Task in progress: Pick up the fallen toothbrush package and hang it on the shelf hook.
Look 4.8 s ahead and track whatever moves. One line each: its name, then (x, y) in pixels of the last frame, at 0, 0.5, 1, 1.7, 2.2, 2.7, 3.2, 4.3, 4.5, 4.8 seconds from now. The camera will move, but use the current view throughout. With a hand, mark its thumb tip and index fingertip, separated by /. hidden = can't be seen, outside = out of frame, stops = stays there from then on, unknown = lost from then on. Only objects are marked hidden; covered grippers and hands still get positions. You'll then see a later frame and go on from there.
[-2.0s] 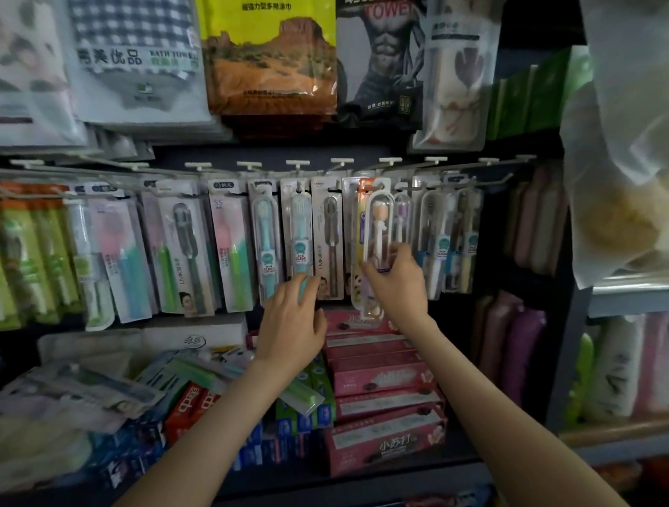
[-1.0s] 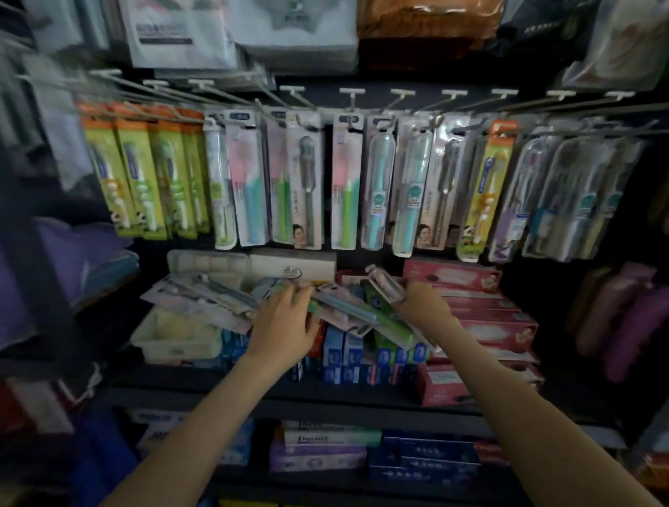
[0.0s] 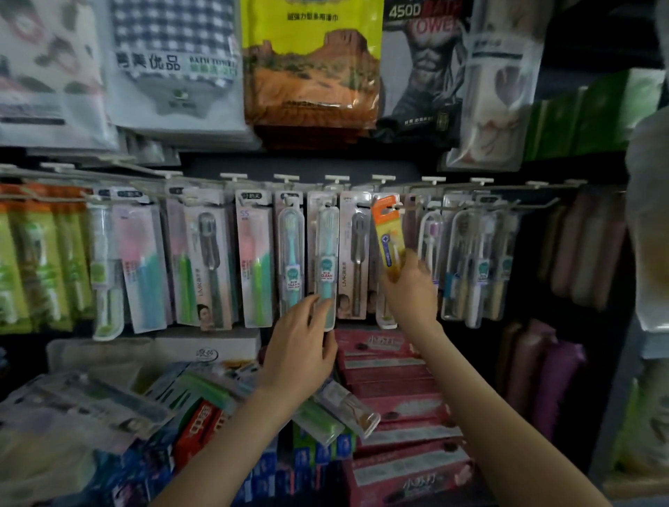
yellow and orange toothbrush package: (392, 256) (344, 280) (31, 286) (39, 248) (37, 263) stops
left hand: (328, 339)/(326, 304) (298, 337)/(290, 303) outside outside outside (209, 363)/(204, 327) (457, 411)/(436, 357) (436, 330)/(427, 293) (432, 326)/(425, 291) (448, 318)/(439, 281)
right hand: (387, 268)/(402, 256) (333, 306)/(357, 272) (24, 318)/(64, 266) (20, 269)/(64, 240) outside/(59, 265) (273, 354)/(292, 322) (539, 389)/(543, 363) (473, 291)/(497, 276) (471, 288)/(477, 280) (466, 294)/(473, 281)

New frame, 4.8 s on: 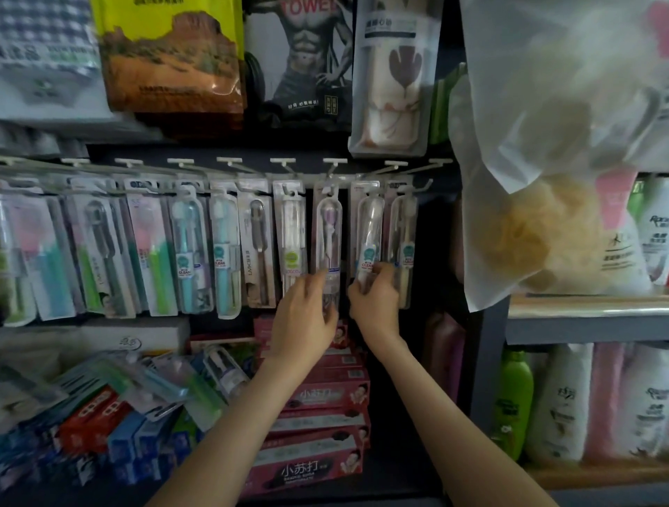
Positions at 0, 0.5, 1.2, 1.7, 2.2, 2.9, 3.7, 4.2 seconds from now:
white toothbrush in clear case with teal label: (368, 254) (371, 256) (322, 322) (296, 386) (298, 364) (318, 371) stops
beige toothbrush in clear case with teal label: hidden hidden (359, 255) (359, 255) (359, 255) (366, 250) (380, 251) (386, 247)
beige toothbrush in clear case with teal label: (406, 251) (406, 251) (406, 251) (406, 251) (406, 251) (407, 249) (420, 252) (417, 245)
left hand: (332, 304)/(325, 267) (337, 316)/(340, 270) (309, 371)/(309, 340) (219, 416)/(226, 385) (255, 386)/(260, 354) (358, 268)/(351, 243) (387, 265)/(368, 252) (387, 264)/(369, 253)
right hand: (359, 281)/(370, 268) (356, 286)/(373, 263) (324, 356)/(330, 327) (310, 403)/(310, 392) (314, 373)/(310, 354) (399, 256)/(411, 249) (410, 259)/(412, 252) (405, 250)/(411, 238)

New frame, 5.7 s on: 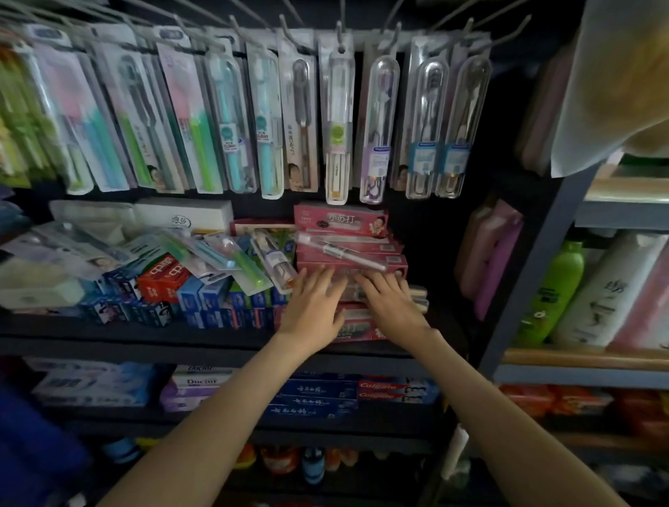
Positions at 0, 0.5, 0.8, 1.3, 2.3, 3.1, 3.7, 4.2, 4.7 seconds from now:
clear toothbrush case with green label: (57, 131) (57, 131) (57, 131) (57, 131) (73, 116) (29, 158) (128, 229) (136, 227) (136, 227)
left hand: (344, 305)/(345, 267) (333, 298)/(333, 263) (271, 263)/(263, 229) (13, 224)/outside (15, 170)/outside outside (11, 238)/(17, 206) (26, 165)/outside (21, 165)/outside
right hand: (376, 305)/(357, 272) (351, 285)/(346, 256) (288, 254)/(291, 227) (90, 204)/(96, 170) (56, 146)/(81, 120) outside/(15, 155) (123, 232)/(136, 216) (63, 160)/(45, 94) (70, 147)/(54, 83)

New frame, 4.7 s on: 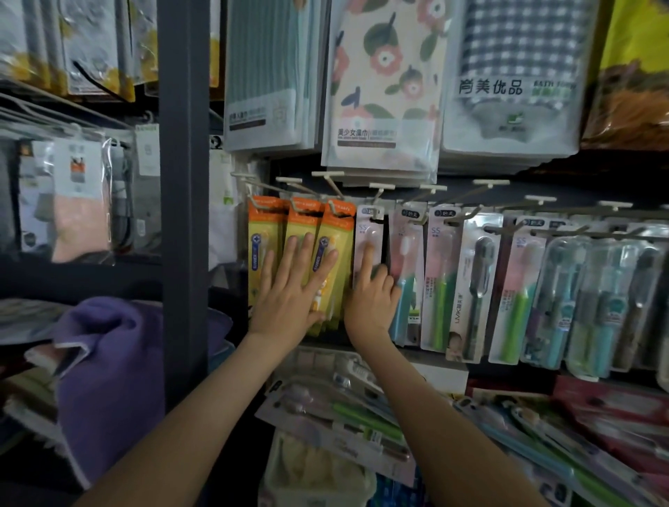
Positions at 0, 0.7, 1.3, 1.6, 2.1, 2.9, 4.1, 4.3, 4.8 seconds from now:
pink carded package with green toothbrush: (368, 261) (385, 271) (414, 338) (466, 408) (525, 434) (521, 429) (521, 429) (521, 429) hidden
left hand: (318, 320)/(326, 246) (344, 330)/(342, 259) (361, 375)/(347, 312) (387, 436)/(385, 386) (501, 464)/(488, 411) outside outside outside (596, 448)/(603, 462)
right hand: (354, 302)/(376, 248) (375, 310)/(398, 244) (435, 365)/(413, 304) (483, 425)/(456, 376) (547, 440)/(520, 404) outside outside outside outside

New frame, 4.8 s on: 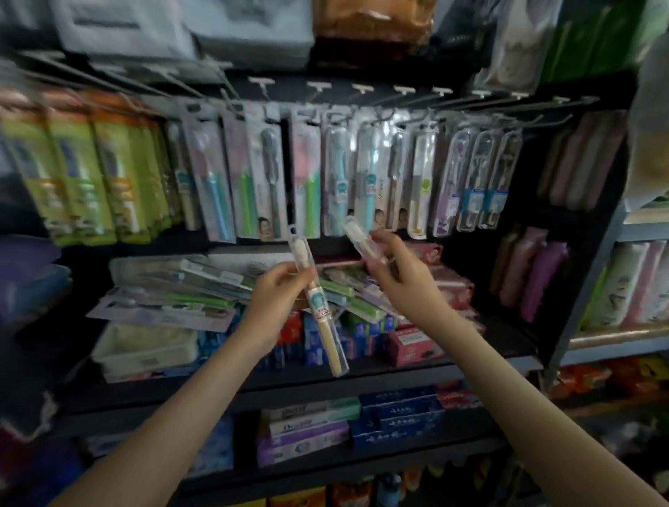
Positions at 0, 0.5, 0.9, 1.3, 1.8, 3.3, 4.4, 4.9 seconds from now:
white toothbrush in clear case with teal label: (419, 280) (419, 280) (419, 280) (419, 280) (419, 280) (419, 280) (425, 279) (387, 282)
beige toothbrush in clear case with teal label: (319, 304) (100, 233) (60, 224) (60, 227) (61, 236) (169, 160) (175, 180) (175, 180)
beige toothbrush in clear case with teal label: (385, 267) (193, 192) (175, 180) (173, 181) (153, 168) hidden hidden (184, 181)
left hand: (313, 267)/(317, 274) (98, 190)/(101, 196) (53, 174)/(62, 184) (54, 180)/(63, 189) (58, 201)/(62, 197) (162, 214)/(125, 151) (404, 300)/(396, 281) (391, 271)/(390, 267)
right hand: (370, 260)/(368, 235) (156, 176)/(154, 118) (139, 153)/(150, 104) (149, 160)/(166, 122) (117, 158)/(127, 142) (169, 170)/(174, 121) (436, 287)/(435, 276) (387, 300)/(390, 273)

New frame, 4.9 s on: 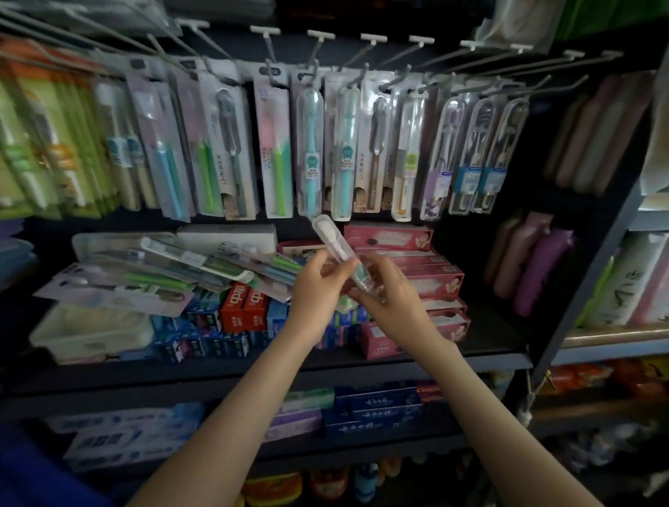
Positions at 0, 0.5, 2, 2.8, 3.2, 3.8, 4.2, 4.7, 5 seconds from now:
white toothbrush in clear case with teal label: (355, 270) (144, 194) (105, 138) (120, 149) (120, 149) (120, 149) (120, 149) (120, 149) hidden
teal toothbrush in clear case: (310, 154) (310, 154) (310, 154) (310, 154) (318, 154) (315, 157) (303, 175) (38, 184) outside
teal toothbrush in clear case: (346, 154) (346, 154) (346, 154) (346, 154) (349, 154) (351, 157) (345, 153) (117, 161) (75, 143)
left hand: (356, 258)/(355, 254) (67, 183)/(64, 159) outside (308, 173)/(286, 147) (327, 162)/(305, 157) (328, 165)/(314, 166) (324, 178)/(311, 186) (66, 189)/(51, 194) outside
right hand: (352, 290)/(357, 260) (137, 206)/(122, 118) (117, 181)/(80, 101) (366, 184)/(379, 151) (341, 160)/(359, 152) (340, 165)/(349, 160) (336, 156)/(343, 148) (103, 163)/(121, 138) (56, 139)/(85, 127)

